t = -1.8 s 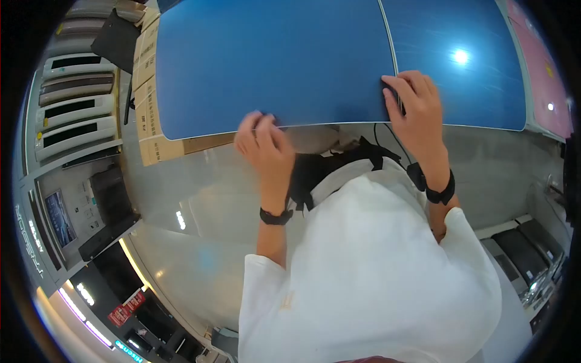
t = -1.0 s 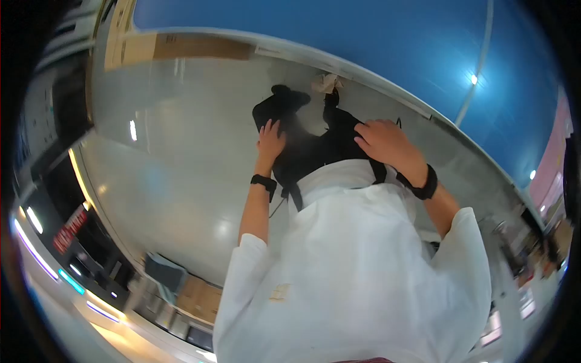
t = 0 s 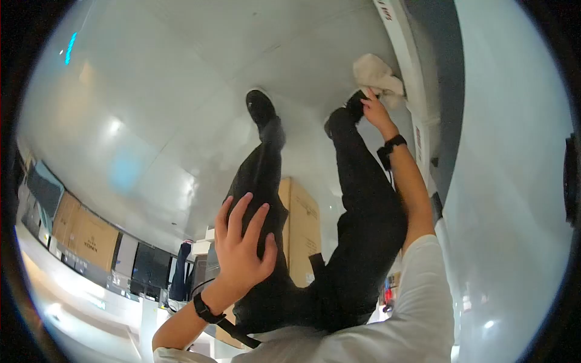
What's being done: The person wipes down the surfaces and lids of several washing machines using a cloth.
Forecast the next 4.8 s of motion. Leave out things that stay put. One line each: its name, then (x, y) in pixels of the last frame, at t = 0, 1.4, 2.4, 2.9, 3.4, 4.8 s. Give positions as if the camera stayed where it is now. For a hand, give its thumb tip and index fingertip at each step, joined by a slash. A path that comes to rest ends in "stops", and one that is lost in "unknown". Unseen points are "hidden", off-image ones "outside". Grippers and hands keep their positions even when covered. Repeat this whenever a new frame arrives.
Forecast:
beige cleaning cloth: (377, 78) hidden hidden hidden hidden (543, 292)

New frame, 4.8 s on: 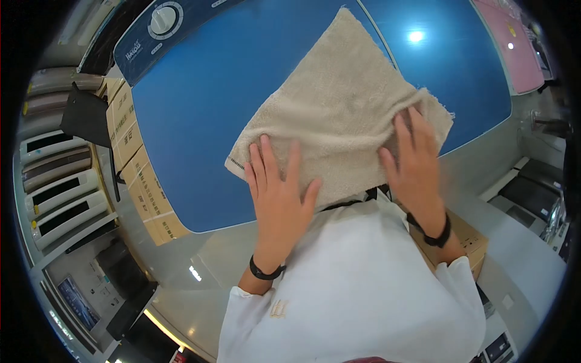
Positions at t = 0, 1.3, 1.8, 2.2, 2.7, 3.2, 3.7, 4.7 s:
beige cleaning cloth: (340, 118) (258, 73) (213, 81) (219, 131) (239, 122) (328, 74) (430, 57) (521, 69)
left hand: (309, 181)/(293, 142) (224, 99)/(200, 68) (188, 108)/(171, 84) (204, 176)/(171, 150) (223, 171)/(189, 139) (297, 119)/(290, 66) (405, 71)/(412, 36) (512, 47)/(515, 50)
right hand: (386, 154)/(397, 118) (280, 54)/(256, 29) (227, 67)/(213, 39) (268, 137)/(232, 120) (290, 138)/(249, 115) (377, 83)/(367, 56) (464, 76)/(463, 58) (524, 86)/(525, 78)

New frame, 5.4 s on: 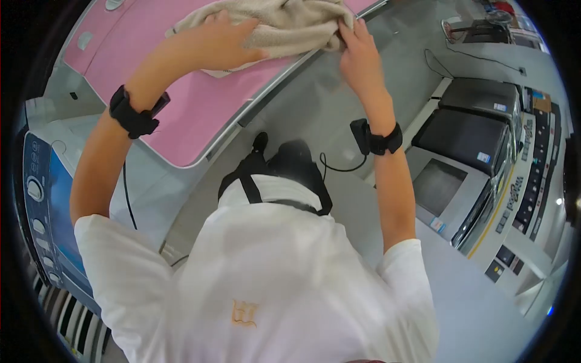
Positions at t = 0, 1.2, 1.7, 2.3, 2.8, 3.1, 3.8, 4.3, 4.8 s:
beige cleaning cloth: (272, 27) outside outside outside outside outside outside outside (347, 4)
left hand: (253, 61)/(244, 26) outside outside outside outside (395, 1)/outside outside outside (374, 27)/(358, 11)
right hand: (338, 51)/(331, 28) outside outside outside outside outside outside outside outside

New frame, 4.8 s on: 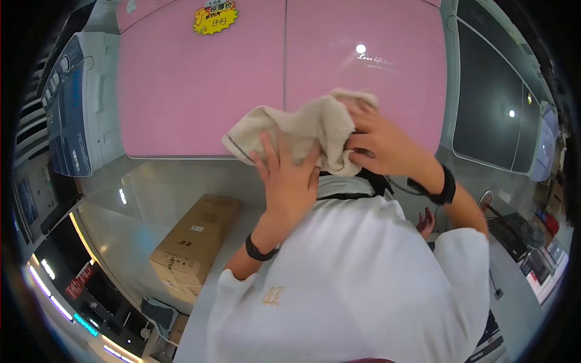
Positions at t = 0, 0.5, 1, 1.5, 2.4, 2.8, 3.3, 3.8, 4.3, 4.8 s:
beige cleaning cloth: (304, 132) (360, 122) (486, 154) (495, 158) (515, 133) (527, 120) (528, 108) (531, 119) (526, 129) (510, 137)
left hand: (313, 171)/(314, 145) (350, 171)/(351, 143) (454, 180)/(463, 163) (481, 179)/(494, 160) (508, 126)/(517, 120) (523, 125)/(530, 111) (522, 115)/(524, 96) (523, 127)/(526, 112) (519, 135)/(521, 123) (509, 139)/(513, 132)
right hand: (354, 152)/(355, 145) (390, 139)/(393, 136) (491, 179)/(497, 178) (500, 164)/(502, 158) (529, 146)/(526, 141) (533, 142)/(532, 133) (539, 122)/(539, 111) (533, 148)/(534, 137) (534, 149)/(533, 139) (522, 142)/(520, 139)

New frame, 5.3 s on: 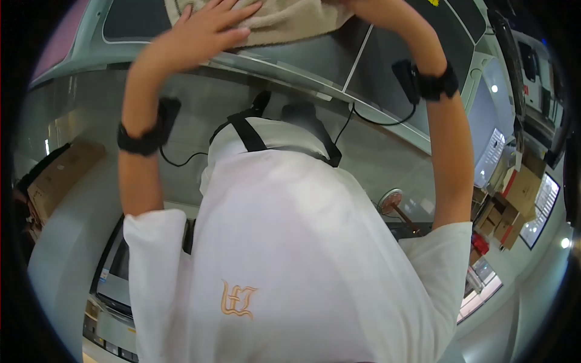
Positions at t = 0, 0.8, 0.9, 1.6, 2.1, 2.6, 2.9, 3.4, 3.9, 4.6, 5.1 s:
beige cleaning cloth: (268, 18) (297, 31) (301, 27) (374, 64) (405, 85) (466, 143) (462, 150) (467, 148) (478, 132) (477, 145) (479, 150)
left hand: (242, 32)/(253, 16) (289, 38)/(298, 15) (291, 40)/(299, 19) unknown
right hand: (341, 4)/outside (339, 64)/(323, 50) (336, 81)/(323, 68) (414, 115)/(422, 105) (415, 121)/(423, 112) (468, 148)/(474, 143) (461, 166)/(465, 161) (467, 163)/(469, 157) (480, 156)/(480, 150) (488, 161)/(489, 157) (492, 161)/(493, 156)

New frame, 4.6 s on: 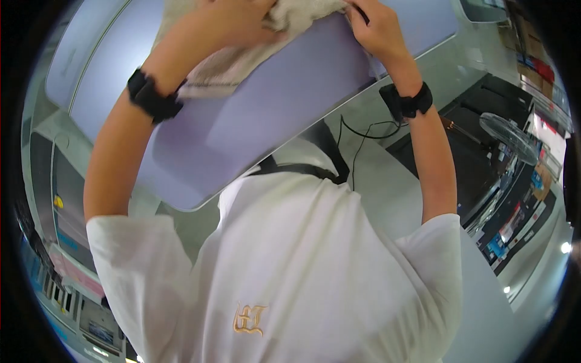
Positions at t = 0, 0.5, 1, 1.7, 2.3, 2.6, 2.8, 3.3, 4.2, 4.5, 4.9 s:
beige cleaning cloth: (250, 36) (310, 3) (380, 16) (402, 2) (423, 15) (402, 28) (372, 37) (208, 135) (227, 134) (246, 63) (232, 69)
left hand: (280, 31)/outside outside outside (438, 25)/outside (470, 56)/(453, 22) (425, 54)/(423, 30) (399, 75)/(399, 54) (220, 160)/(201, 142) (206, 158)/(209, 132) (186, 96)/(157, 65) (248, 128)/(231, 96)
right hand: outside outside outside outside (452, 18)/(448, 13) (435, 34)/(433, 26) (412, 55)/(407, 45) (247, 106)/(231, 102) (303, 103)/(312, 96) (347, 7)/outside (290, 71)/(279, 37)

